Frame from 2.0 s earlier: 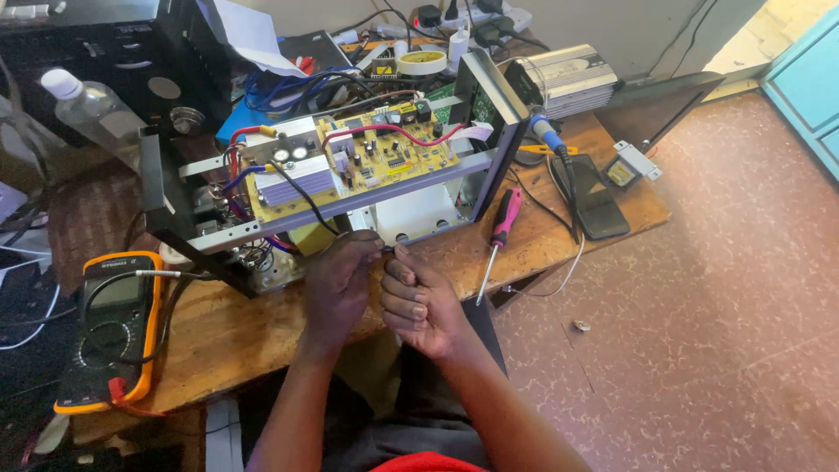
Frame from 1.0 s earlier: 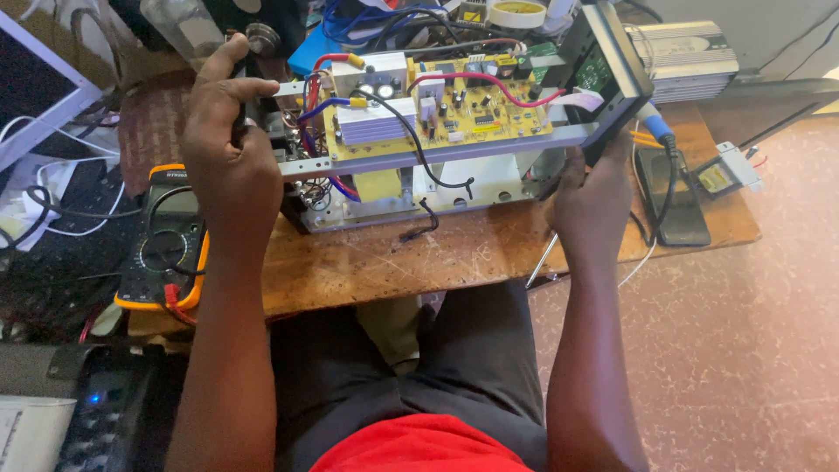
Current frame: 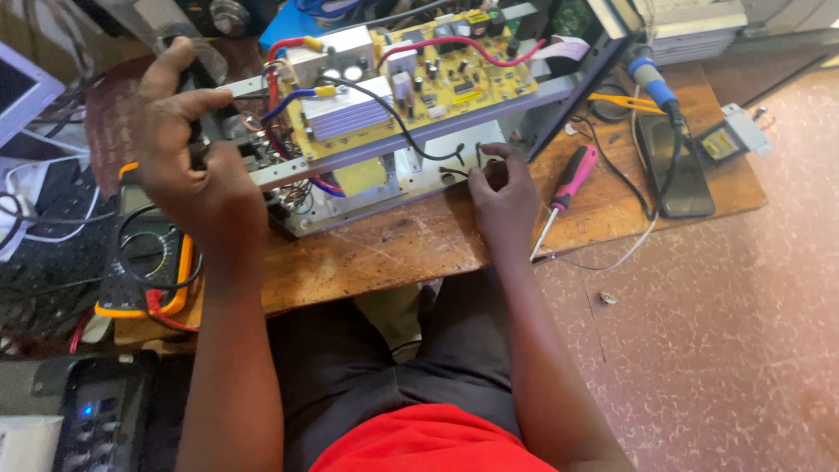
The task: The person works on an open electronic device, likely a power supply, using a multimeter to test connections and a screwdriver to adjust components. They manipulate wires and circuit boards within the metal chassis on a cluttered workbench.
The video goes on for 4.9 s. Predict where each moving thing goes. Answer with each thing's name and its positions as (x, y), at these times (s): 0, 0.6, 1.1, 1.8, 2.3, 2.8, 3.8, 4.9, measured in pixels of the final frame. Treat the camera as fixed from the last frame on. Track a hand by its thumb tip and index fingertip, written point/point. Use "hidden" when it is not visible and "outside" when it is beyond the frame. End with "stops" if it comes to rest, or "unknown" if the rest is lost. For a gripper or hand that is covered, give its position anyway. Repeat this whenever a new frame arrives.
short black wire: (452, 172) (425, 186) (411, 191) stops
black power cord with white label: (134, 216) (134, 216) (134, 216) (134, 216) (134, 216) (168, 221) (206, 217) (215, 213)
left hand: (215, 151)/(228, 98) (219, 152)/(234, 104) (218, 149)/(230, 109) (265, 208)/(213, 155) (267, 235)/(244, 205) (240, 228)/(234, 223) (259, 215)/(264, 207) (243, 228)/(248, 213)
right hand: (474, 173)/(478, 157) (445, 186)/(448, 179) (431, 188)/(424, 175) (433, 189)/(427, 180) (426, 192)/(420, 182) (426, 192)/(418, 185) (445, 200)/(439, 193) (459, 196)/(446, 186)

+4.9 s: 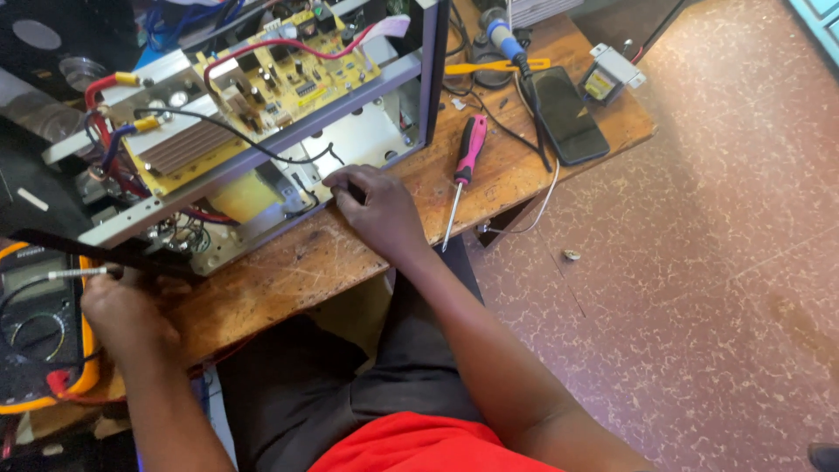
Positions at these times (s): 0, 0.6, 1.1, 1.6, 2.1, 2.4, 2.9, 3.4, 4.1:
black power cord with white label: (85, 273) (78, 276) (67, 271) (55, 281) (73, 272) (70, 270) (77, 263) (64, 275) (70, 286)
left hand: (141, 281)/(141, 265) (137, 267)/(141, 268) (124, 251)/(130, 257) (142, 247)/(139, 256) (142, 248)/(145, 254) (134, 246)/(139, 256) (134, 252)/(140, 258) (135, 250)/(143, 259) (144, 251)/(155, 257)
right hand: (339, 193)/(325, 186) (326, 198)/(315, 192) (314, 195)/(301, 191) (310, 196)/(299, 198) (314, 195)/(303, 194) (313, 196)/(303, 195) (317, 196)/(306, 194) (316, 197)/(306, 194) (263, 247)/(261, 241)

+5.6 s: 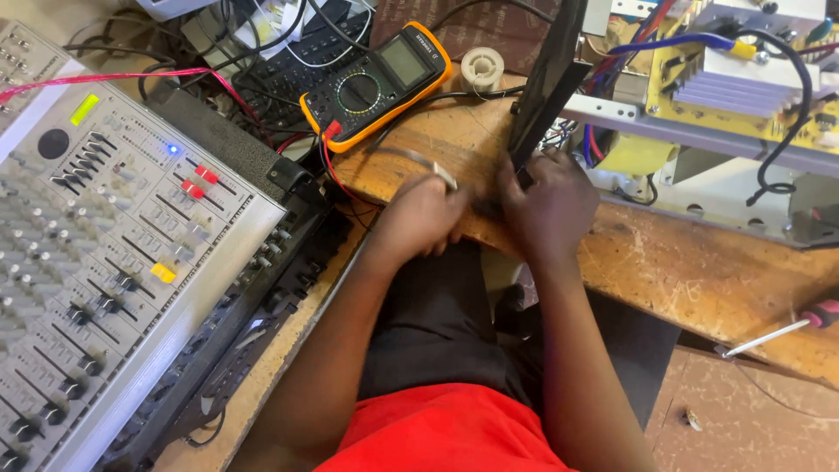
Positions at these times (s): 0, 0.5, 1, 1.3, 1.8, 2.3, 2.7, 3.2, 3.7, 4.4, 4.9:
long black wire: (800, 121) (800, 121) (800, 121) (800, 121) (800, 121) (757, 145) (733, 151) (752, 146) (736, 143) (737, 149) (734, 150)
black power cord with white label: (443, 176) (468, 220) (468, 220) (468, 220) (441, 289) (435, 284) stops
orange multimeter: (378, 87) (383, 82) (422, 79) (420, 91) stops
left hand: (473, 199)/(454, 232) (402, 129)/(361, 71) (459, 115)/(407, 77) (487, 172)/(473, 151) (464, 264)/(454, 265) (542, 202)/(556, 193) (349, 249)/(362, 248) (295, 220)/(333, 231) (296, 222)/(332, 245) (420, 254)/(435, 252) outside
right hand: (501, 165)/(522, 176) (502, 162)/(525, 179) (506, 169)/(529, 183) (552, 186)/(548, 171) (727, 246)/(723, 234) (720, 235)/(729, 235) (692, 228)/(694, 226) (685, 223)/(684, 228) (694, 223)/(687, 224) (704, 225)/(700, 242) (705, 225)/(689, 232)

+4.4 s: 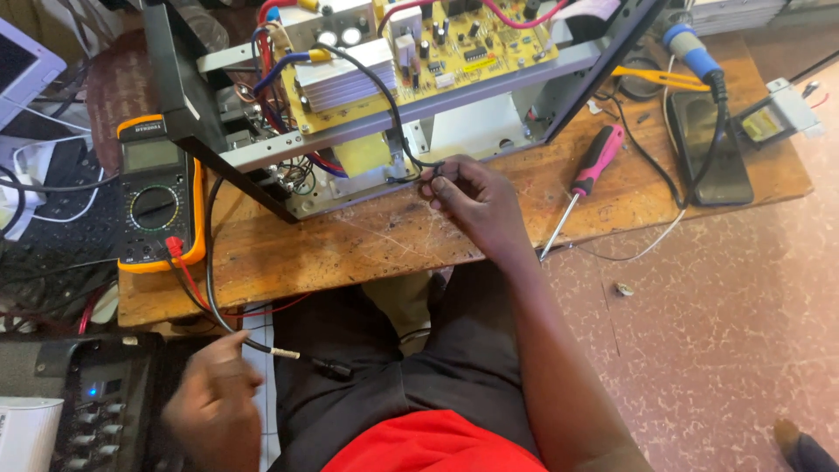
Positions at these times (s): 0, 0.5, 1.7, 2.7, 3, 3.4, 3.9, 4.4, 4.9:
white ribbon cable: (593, 8) (593, 8) (597, 10) (543, 4) (548, 2) (618, 22) stops
left hand: (224, 346)/(247, 331) (356, 47)/outside (351, 25)/outside (353, 20)/outside (355, 19)/outside (352, 15)/outside (361, 9)/outside stops
right hand: (435, 177)/(440, 192) (434, 178)/(429, 189) (611, 42)/outside (544, 79)/(538, 18) (539, 86)/(543, 30) (550, 186)/(536, 159) (481, 235)/(457, 223) (472, 216)/(461, 204) (471, 215)/(462, 206)

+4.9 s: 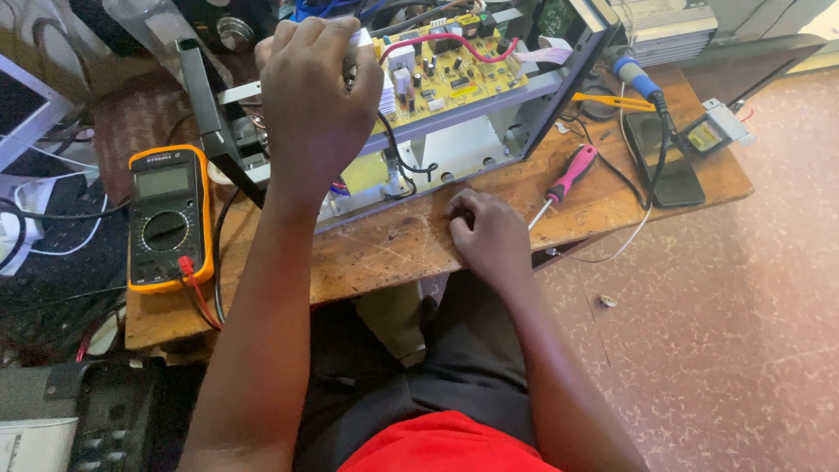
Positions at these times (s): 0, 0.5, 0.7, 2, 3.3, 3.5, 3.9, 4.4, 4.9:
open power supply chassis: (396, 115) (396, 115) (396, 115) (396, 115) (407, 136) (423, 142) (414, 140) (387, 137) (417, 96)
left hand: (363, 47)/(359, 26) (364, 47)/(358, 25) (363, 47)/(358, 25) (363, 47)/(359, 25) (179, 69)/(238, 96) (198, 132)/(256, 140) (289, 261)/(291, 235) (346, 272)/(319, 244) (466, 224)/(442, 201)
right hand: (460, 222)/(451, 215) (461, 223)/(450, 216) (461, 223)/(450, 214) (461, 223)/(450, 216) (543, 135)/(581, 94) (532, 105)/(578, 65) (491, 65)/(499, 27) (436, 32)/outside (523, 103)/(525, 105)

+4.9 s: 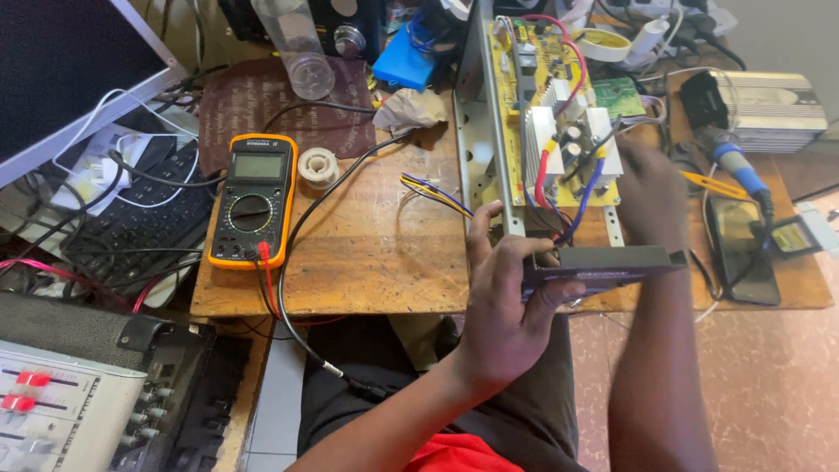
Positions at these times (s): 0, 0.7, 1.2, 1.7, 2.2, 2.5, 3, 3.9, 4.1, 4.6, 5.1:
open power supply chassis: (557, 151) (575, 177) (584, 182) (581, 157) (591, 169) (596, 167) (597, 167) (591, 144) (586, 139) (580, 142) (578, 143)
pink and black screwdriver: (638, 281) (658, 261) (719, 372) (783, 386) (812, 422) (812, 419) (808, 411) (714, 404) (695, 396) (624, 399) (620, 402)
left hand: (573, 281)/(547, 250) (536, 287)/(542, 239) (541, 293)/(549, 245) (579, 268)/(569, 250) (579, 282)/(571, 252) (579, 282)/(570, 254) (582, 283)/(572, 258) (573, 284)/(566, 277) (568, 282)/(568, 270) (535, 282)/(559, 254) (533, 282)/(554, 264)
right hand: (616, 160)/(615, 161) (650, 250)/(682, 229) (669, 368)/(691, 358) (833, 414)/(821, 406) (824, 461)/outside (823, 457)/outside (821, 454)/outside (668, 403)/(701, 360) (652, 406)/(666, 362) (594, 413)/(591, 353) (594, 412)/(586, 354)

